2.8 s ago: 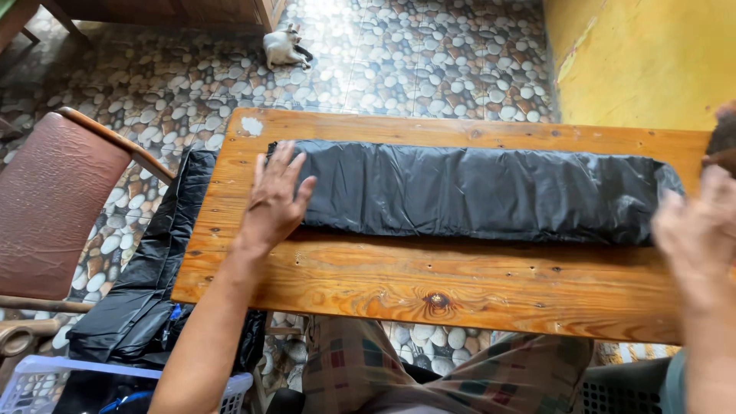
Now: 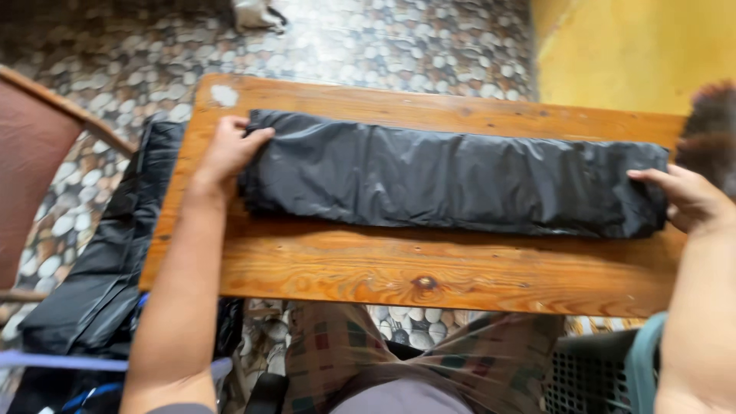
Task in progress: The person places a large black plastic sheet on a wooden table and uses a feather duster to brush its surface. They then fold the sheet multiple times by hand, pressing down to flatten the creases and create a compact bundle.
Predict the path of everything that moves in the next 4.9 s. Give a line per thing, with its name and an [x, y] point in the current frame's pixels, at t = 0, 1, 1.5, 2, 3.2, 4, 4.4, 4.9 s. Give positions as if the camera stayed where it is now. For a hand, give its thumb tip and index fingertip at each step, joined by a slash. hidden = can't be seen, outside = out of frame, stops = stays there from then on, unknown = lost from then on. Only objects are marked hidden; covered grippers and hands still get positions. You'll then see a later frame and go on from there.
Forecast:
black plastic sheet: [454, 181] [461, 98] [463, 178] [462, 176] [459, 176] [447, 182] [459, 180] [455, 179]
left hand: [272, 131]/[250, 121] [229, 102]/[205, 81] [214, 177]/[244, 168] [307, 176]/[292, 147] [328, 155]/[310, 126] [298, 150]/[276, 116] [411, 168]/[401, 139] [325, 149]/[302, 118]

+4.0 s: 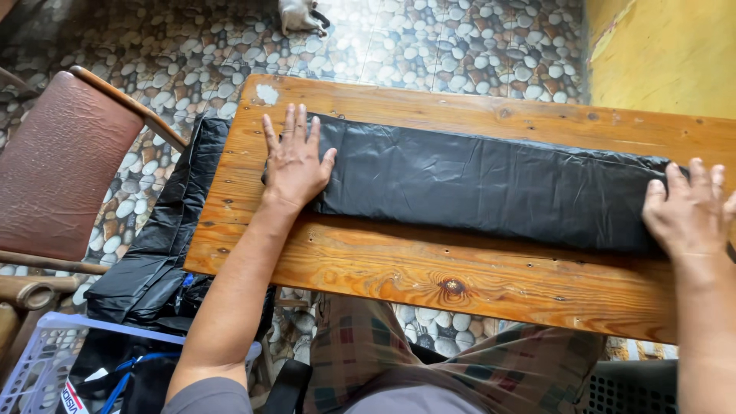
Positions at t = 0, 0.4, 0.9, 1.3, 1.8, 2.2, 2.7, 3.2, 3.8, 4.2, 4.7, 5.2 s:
black plastic sheet: [483, 186] [496, 185] [492, 183] [481, 179] [465, 182] [460, 177] [455, 182] [449, 180] [474, 183] [479, 183] [494, 184] [510, 191]
left hand: [335, 149]/[317, 115] [446, 170]/[438, 141] [362, 148]/[341, 117] [355, 146]/[338, 118] [344, 141]/[334, 119] [346, 140]/[335, 117] [336, 131]/[332, 117] [312, 117]/[309, 103] [286, 164]/[252, 159] [316, 170]/[297, 155] [336, 200]/[330, 149] [357, 196]/[357, 167]
right hand: [655, 183]/[671, 167] [447, 182]/[449, 154] [578, 166]/[592, 146] [595, 166]/[604, 148] [648, 160]/[644, 146] [647, 155]/[644, 144] [346, 155]/[352, 128] [335, 155]/[343, 131] [340, 154]/[348, 131] [343, 164]/[351, 133] [354, 144]/[364, 129] [389, 165]/[389, 145]

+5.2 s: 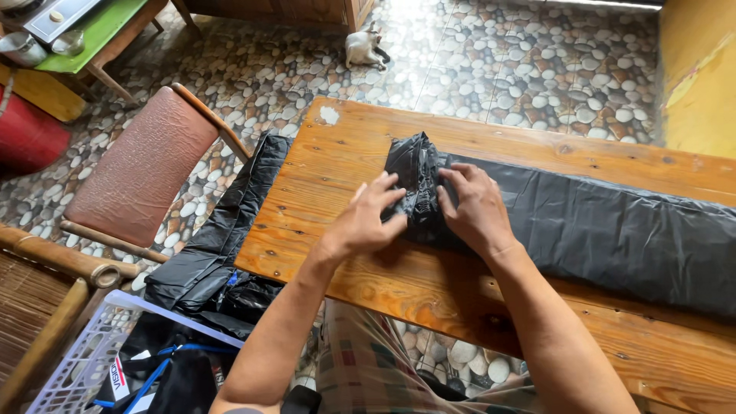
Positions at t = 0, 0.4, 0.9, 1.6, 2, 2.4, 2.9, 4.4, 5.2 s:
black plastic sheet: [569, 228] [579, 224] [570, 220] [582, 223] [589, 226] [594, 229] [619, 236] [634, 233] [625, 235]
left hand: [404, 218]/[407, 190] [440, 176]/[431, 154] [419, 180]/[416, 136] [406, 183]/[380, 193] [416, 193]/[404, 190] [425, 195]/[406, 174] [449, 215]/[426, 171] [460, 237]/[460, 181] [461, 247]/[470, 189]
right hand: [439, 191]/[440, 172] [479, 172]/[478, 142] [404, 195]/[420, 161] [412, 199]/[419, 167] [421, 194]/[427, 163] [440, 188]/[446, 157] [464, 188]/[467, 174] [516, 188]/[518, 197] [514, 202]/[516, 176]

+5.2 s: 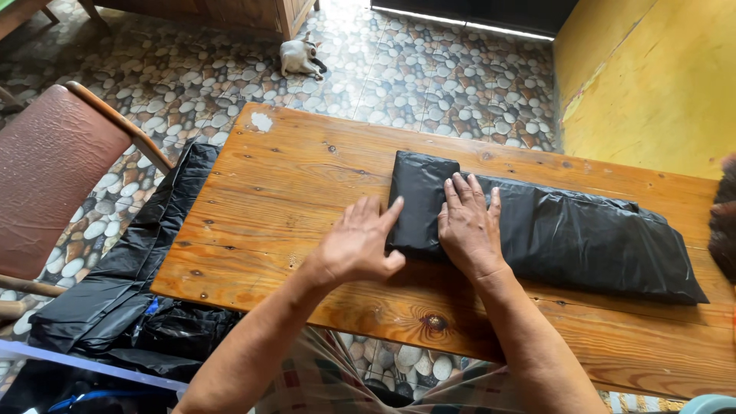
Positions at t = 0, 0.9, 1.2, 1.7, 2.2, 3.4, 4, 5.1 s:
left hand: [399, 252]/[405, 195] [443, 207]/[441, 183] [443, 207]/[439, 182] [436, 185]/[421, 159] [436, 198]/[418, 167] [464, 226]/[459, 201] stops
right hand: [446, 207]/[446, 183] [446, 201]/[452, 180] [443, 202]/[450, 181] [444, 201]/[450, 180] [454, 193]/[457, 173] [499, 210]/[500, 193] [522, 207]/[527, 193] [616, 287]/[608, 289]

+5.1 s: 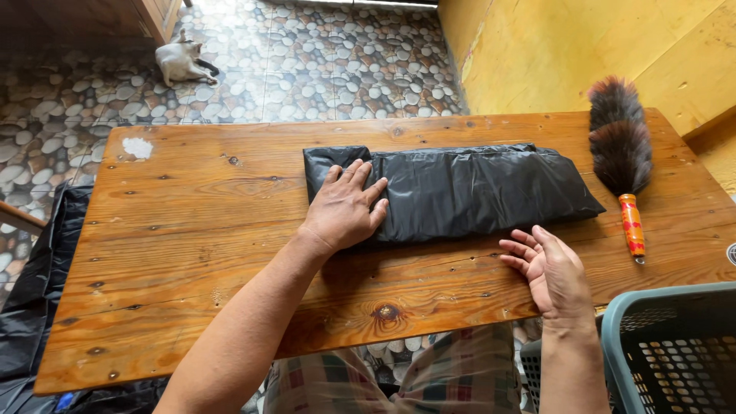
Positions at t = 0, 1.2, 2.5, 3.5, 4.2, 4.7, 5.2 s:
black plastic sheet: [451, 193] [454, 193] [447, 195] [468, 187] [389, 187] stops
left hand: [388, 204]/[384, 183] [330, 160]/[308, 173] [383, 197]/[369, 186] [380, 254]/[363, 184] [364, 237]/[356, 174] [358, 212]/[343, 158] [381, 227]/[365, 175]
right hand: [535, 227]/[529, 231] [377, 258]/[371, 222] [531, 227]/[520, 227] [483, 208]/[506, 218] [437, 242]/[440, 183] [388, 248]/[380, 196] [395, 240]/[377, 201]

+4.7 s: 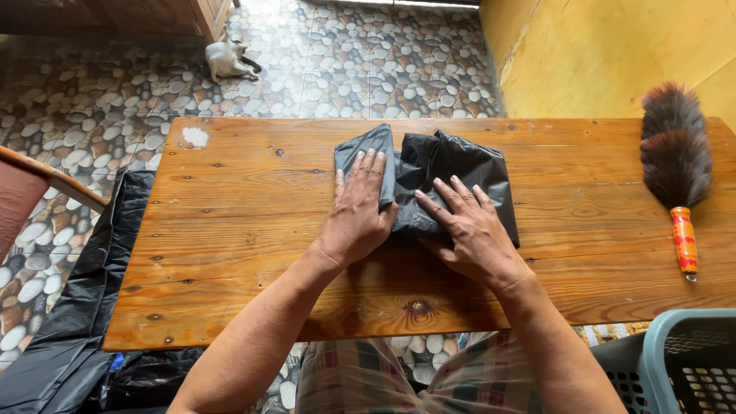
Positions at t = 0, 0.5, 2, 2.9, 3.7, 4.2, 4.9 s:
left hand: [395, 208]/[383, 156] [416, 225]/[403, 173] [416, 229]/[403, 182] [419, 222]/[406, 173] [421, 220]/[407, 170] [421, 230]/[409, 188] [419, 230]/[409, 188]
right hand: [421, 246]/[416, 195] [428, 238]/[413, 199] [474, 250]/[507, 188] [504, 231]/[483, 197] [502, 235]/[477, 201] [493, 241]/[486, 195] [440, 193]/[456, 162]

